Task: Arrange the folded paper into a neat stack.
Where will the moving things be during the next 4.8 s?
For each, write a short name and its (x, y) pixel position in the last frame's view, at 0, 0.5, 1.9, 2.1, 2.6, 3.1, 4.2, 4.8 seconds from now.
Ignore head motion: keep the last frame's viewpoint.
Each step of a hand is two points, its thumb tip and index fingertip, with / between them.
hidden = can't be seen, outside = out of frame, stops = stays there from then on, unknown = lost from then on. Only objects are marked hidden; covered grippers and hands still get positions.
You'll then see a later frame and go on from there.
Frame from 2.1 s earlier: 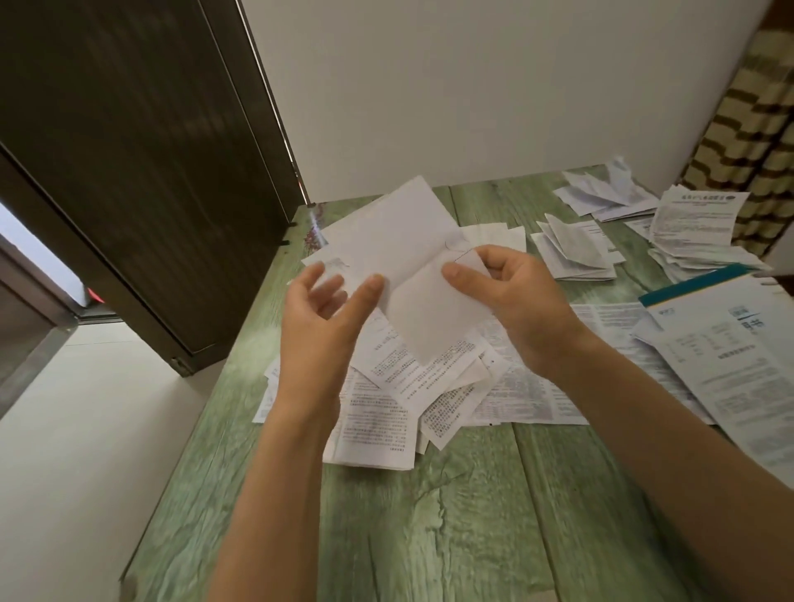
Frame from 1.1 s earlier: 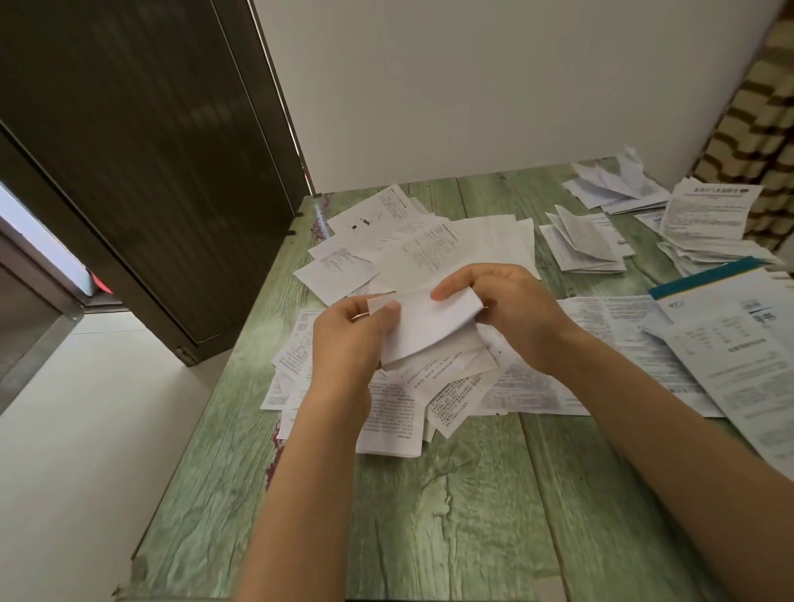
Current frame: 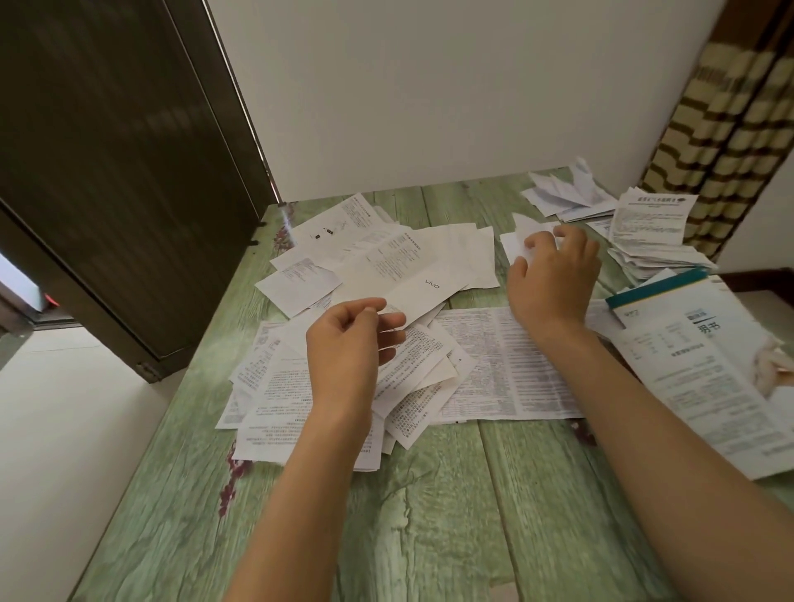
blank white folded paper: (536, 241) (517, 251) (542, 244) (540, 242) (534, 236) (534, 237) (569, 250) (569, 250)
left hand: (365, 313)/(387, 299) (356, 316)/(378, 300) (364, 319)/(387, 306) (365, 318)/(388, 305) (373, 316)/(395, 302) (382, 318)/(402, 301) (352, 319)/(369, 302) (348, 303)/(334, 292)
right hand: (524, 253)/(534, 237) (514, 257)/(536, 224) (549, 263)/(537, 265) (541, 275)/(536, 245) (532, 239)/(540, 228) (504, 245)/(535, 224) (379, 334)/(406, 263) (425, 258)/(414, 255)

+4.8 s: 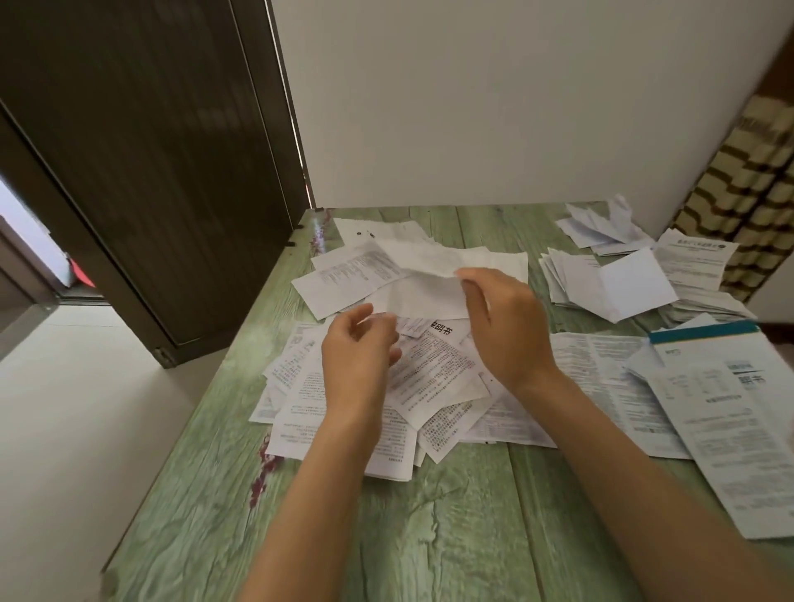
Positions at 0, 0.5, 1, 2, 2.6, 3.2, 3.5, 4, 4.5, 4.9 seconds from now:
vivo quick start guide: (419, 267) (417, 314) (400, 317) (389, 305) (592, 279) (599, 282) stops
medicine leaflet with black stripe: (478, 262) (478, 262) (478, 262) (478, 262) (478, 262) (478, 262) (445, 283) (440, 266) (424, 289) (429, 332)
left hand: (392, 313)/(376, 300) (415, 302)/(421, 298) (392, 298)/(403, 287) (363, 300)/(374, 288) (389, 317)/(402, 298) (394, 322)/(409, 304) (392, 323)/(408, 303) (377, 316)/(388, 298) (383, 280)/(386, 284) (384, 318)/(392, 312)
right hand: (468, 277)/(456, 273) (430, 304)/(414, 288) (411, 310)/(401, 290) (415, 321)/(420, 334) (601, 290)/(631, 278) (517, 288)/(513, 266) (459, 317)/(466, 285) (495, 268)/(487, 272) (484, 278)/(473, 281) (459, 315)/(443, 302)

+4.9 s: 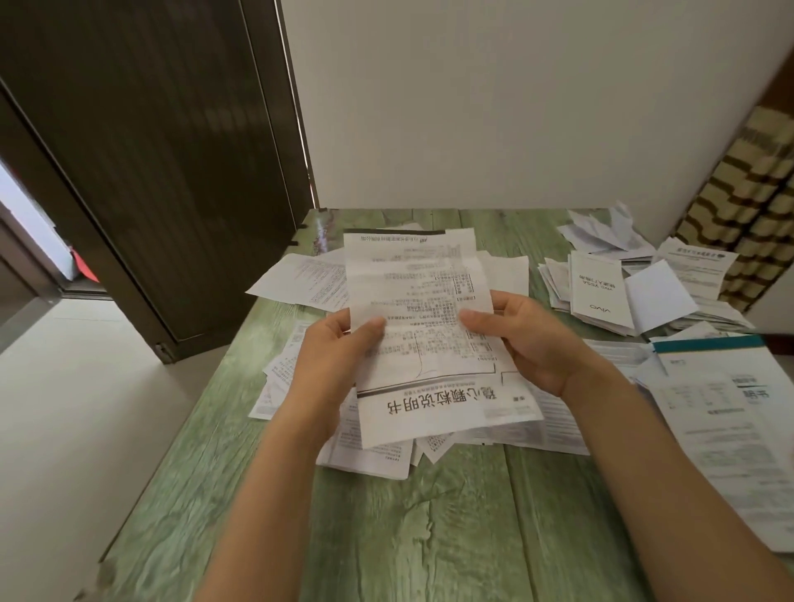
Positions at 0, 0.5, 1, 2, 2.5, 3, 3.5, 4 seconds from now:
medicine leaflet with black stripe: (428, 335) (434, 376) (440, 438) (403, 350) (402, 351) (406, 375) (387, 372) (398, 377)
left hand: (384, 320)/(393, 314) (347, 305)/(380, 313) (400, 369)/(406, 366) (376, 333)/(381, 339) (378, 349)/(384, 338) (378, 334)/(392, 348) (367, 342)/(377, 350) (409, 360)/(389, 347)
right hand: (458, 319)/(443, 306) (464, 334)/(474, 340) (432, 371)/(423, 370) (441, 323)/(437, 319) (432, 356)/(417, 334) (437, 353)/(418, 350) (431, 315)/(406, 329) (405, 367)/(417, 348)

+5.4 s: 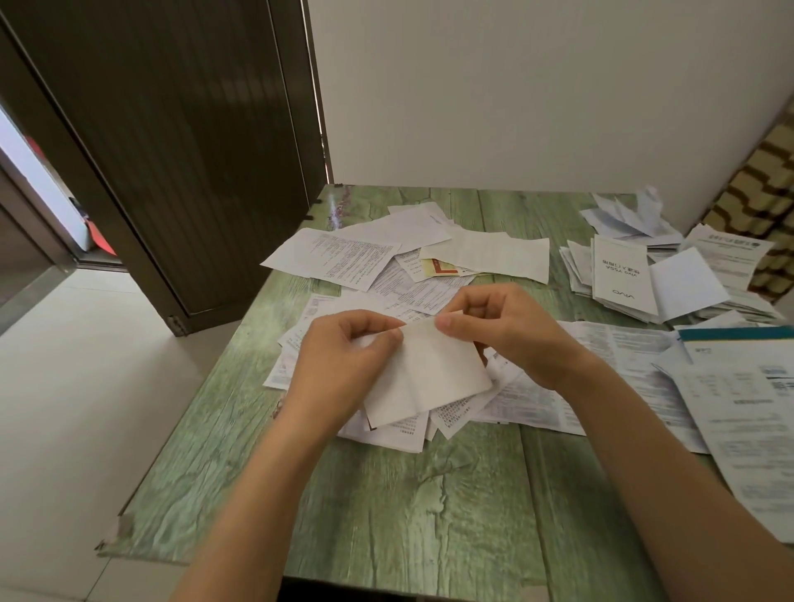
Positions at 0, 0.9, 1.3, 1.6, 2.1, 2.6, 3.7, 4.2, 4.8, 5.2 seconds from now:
medicine leaflet with black stripe: (424, 371) (446, 322) (725, 391) (769, 438) (776, 419) stops
small double-sided printed leaflet: hidden hidden (459, 394) (459, 394) (459, 394) (459, 394) (342, 390) (395, 396) (408, 481) (427, 399)
left hand: (394, 328)/(409, 330) (400, 311)/(413, 309) (530, 346)/(543, 346) (526, 369)/(546, 367) (481, 359)/(511, 349) (356, 360)/(366, 318) (366, 353)/(371, 338) (372, 365)/(392, 360) (389, 367)/(401, 364) (412, 369)/(415, 372)
right hand: (435, 323)/(445, 333) (499, 308)/(490, 296) (792, 407)/outside outside outside (468, 389)/(457, 345) (428, 335)/(409, 326) (444, 348)/(424, 337) (452, 334)/(427, 342) (465, 339)/(448, 329)

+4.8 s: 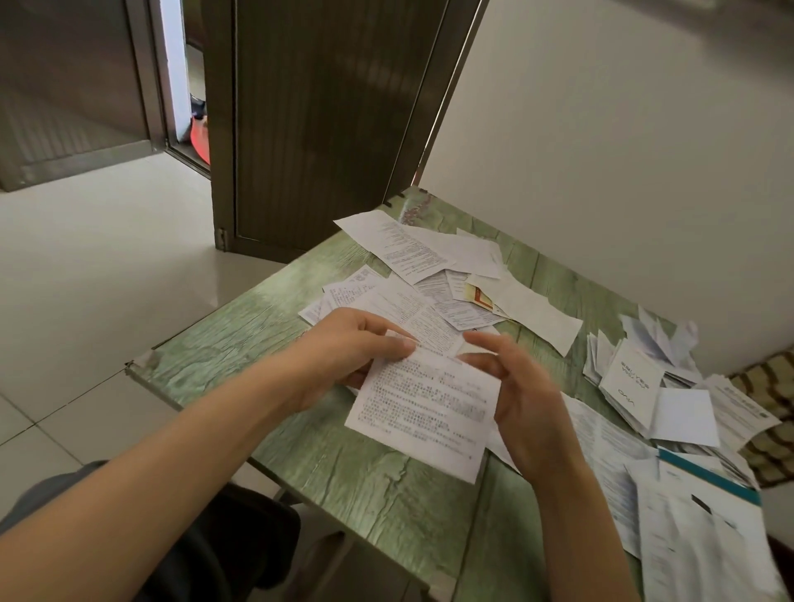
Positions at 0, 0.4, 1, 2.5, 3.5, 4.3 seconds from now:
small double-sided printed leaflet: (424, 407) (464, 360) (453, 368) (445, 368) (436, 347) (439, 355)
left hand: (413, 346)/(422, 350) (432, 356)/(432, 361) (428, 347)/(427, 344) (435, 372)/(442, 363) (433, 354)/(435, 353) (432, 362)/(437, 361)
right hand: (478, 344)/(453, 343) (487, 354)/(473, 342) (478, 353)/(463, 334) (452, 360)/(443, 359) (470, 352)/(451, 368) (457, 372)/(451, 370)

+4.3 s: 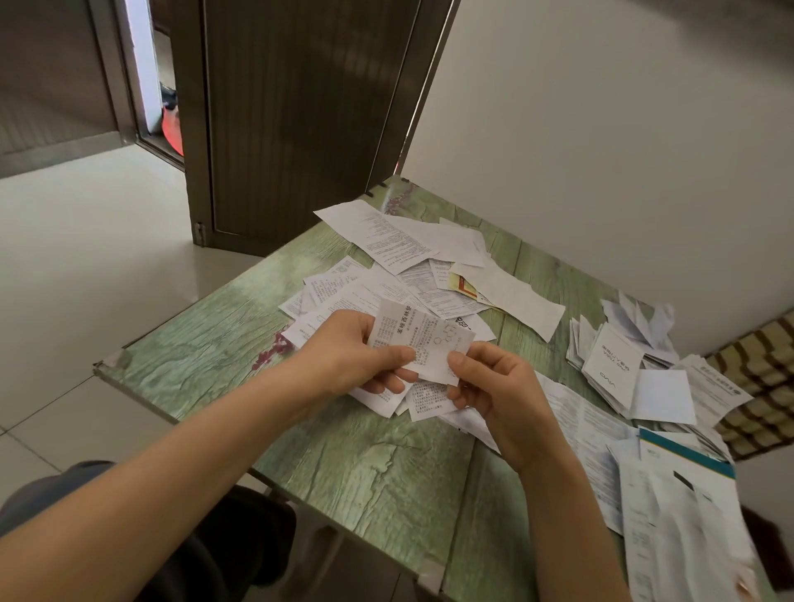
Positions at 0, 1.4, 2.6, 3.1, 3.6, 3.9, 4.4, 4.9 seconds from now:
small double-sided printed leaflet: (421, 343) (411, 391) (401, 358) (412, 391) (434, 358) (441, 364) (772, 465) (718, 530)
left hand: (416, 352)/(422, 350) (443, 349)/(430, 362) (410, 311)/(405, 325) (431, 339)/(426, 351) (387, 290)/(388, 301) (443, 324)/(405, 348) (558, 399)/(553, 415) (549, 404)/(550, 414)
right hand: (442, 360)/(436, 359) (433, 362)/(431, 370) (472, 346)/(480, 356) (442, 354)/(446, 367) (468, 345)/(470, 357) (473, 366)/(478, 356) outside (706, 545)/(717, 572)

